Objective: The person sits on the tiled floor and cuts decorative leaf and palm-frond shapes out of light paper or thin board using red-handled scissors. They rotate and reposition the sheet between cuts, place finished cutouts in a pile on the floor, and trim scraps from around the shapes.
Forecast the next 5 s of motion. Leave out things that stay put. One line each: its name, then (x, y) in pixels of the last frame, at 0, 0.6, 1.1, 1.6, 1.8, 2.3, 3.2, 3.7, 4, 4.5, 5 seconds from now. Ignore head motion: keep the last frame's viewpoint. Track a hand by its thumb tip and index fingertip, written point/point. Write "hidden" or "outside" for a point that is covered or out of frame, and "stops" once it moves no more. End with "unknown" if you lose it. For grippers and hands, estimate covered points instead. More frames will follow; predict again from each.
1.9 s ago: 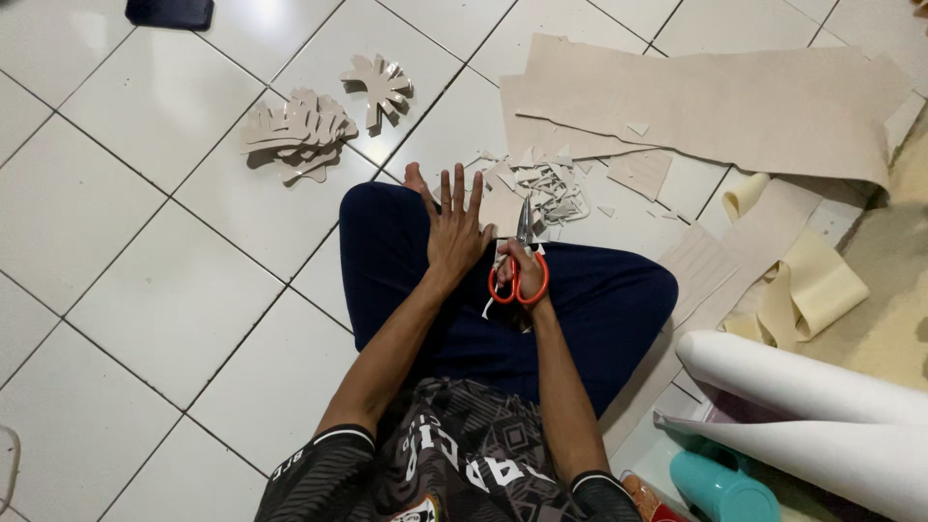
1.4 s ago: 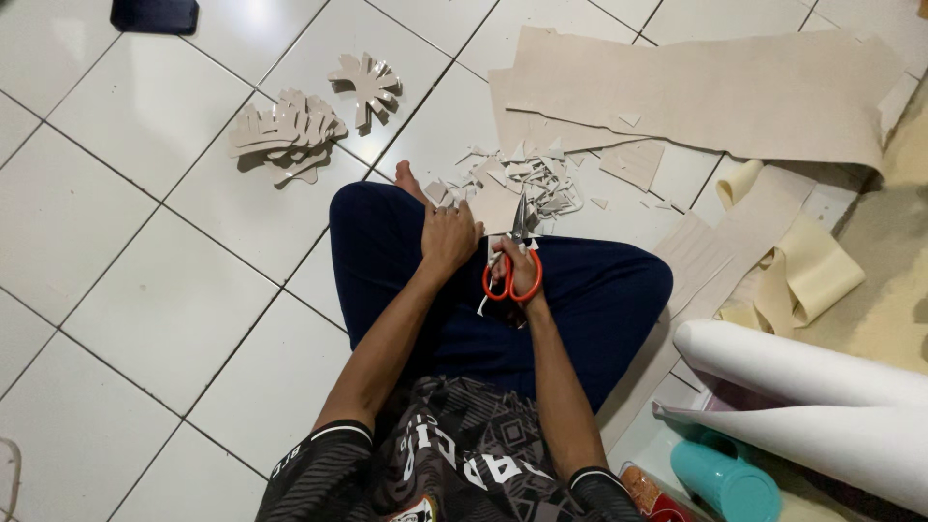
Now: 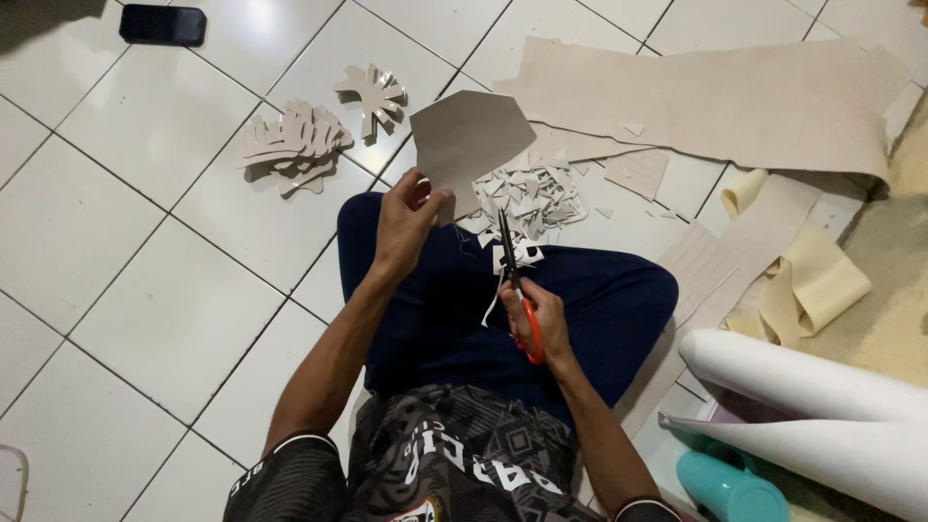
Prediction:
red-handled scissors: (516, 287) (514, 285) (518, 285) (517, 286) (525, 279) (531, 282) (531, 292) stops
small beige sheet of thin board: (467, 145) (496, 157) (503, 158) (500, 164) (521, 188) (520, 198) (496, 199) (495, 202) (485, 214) (501, 236) (503, 241)
left hand: (450, 190)/(444, 187) (466, 207)/(466, 183) (474, 209)/(469, 203) (464, 196)/(463, 172) (483, 218)/(480, 200) (486, 219)/(481, 185) (479, 230)/(470, 204) (489, 237)/(480, 211) (477, 224)/(471, 190) (490, 243)/(484, 210) (498, 224)/(488, 168)
right hand: (505, 292)/(501, 296) (496, 289)/(490, 284) (501, 287)/(496, 290) (498, 288)/(499, 298) (504, 282)/(498, 289) (514, 287)/(500, 297) (519, 286)/(505, 307) (512, 287)/(499, 302) (510, 298)/(496, 300) (516, 297)/(509, 308) (519, 302)/(515, 320)

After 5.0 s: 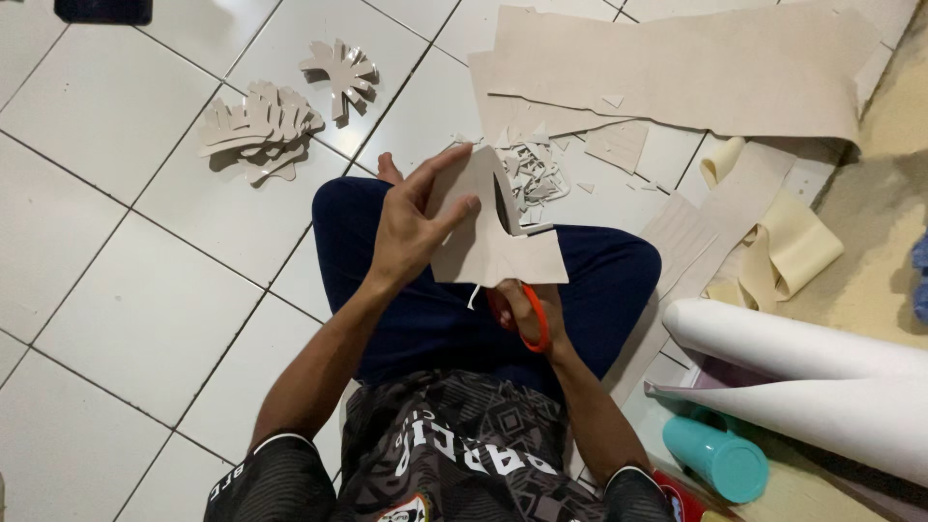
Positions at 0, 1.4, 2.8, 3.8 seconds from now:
red-handled scissors: (519, 270) (512, 257) (512, 277) (492, 261)
small beige sheet of thin board: (486, 222) (437, 180) (425, 152) (465, 133)
left hand: (480, 205)/(467, 147) (481, 214)/(472, 205) (438, 191)/(406, 162) (471, 204)/(462, 167)
right hand: (504, 282)/(502, 301) (499, 253)/(480, 242) (495, 283)/(496, 273) (477, 261)/(467, 252)

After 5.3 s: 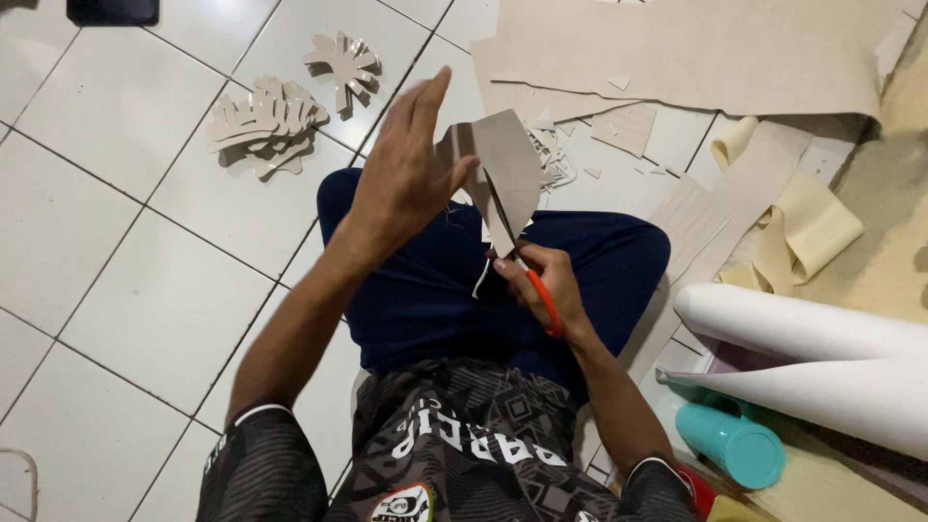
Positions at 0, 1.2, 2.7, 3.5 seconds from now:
red-handled scissors: (521, 261) (525, 243) (559, 222) (493, 254)
small beige sheet of thin board: (493, 167) (485, 205) (500, 161) (469, 127)
left hand: (472, 161)/(442, 75) (458, 204)/(442, 207) (488, 217)/(472, 205) (460, 193)/(449, 164)
right hand: (499, 260)/(491, 260) (516, 247)/(501, 270) (509, 225)/(529, 207) (482, 253)/(468, 251)

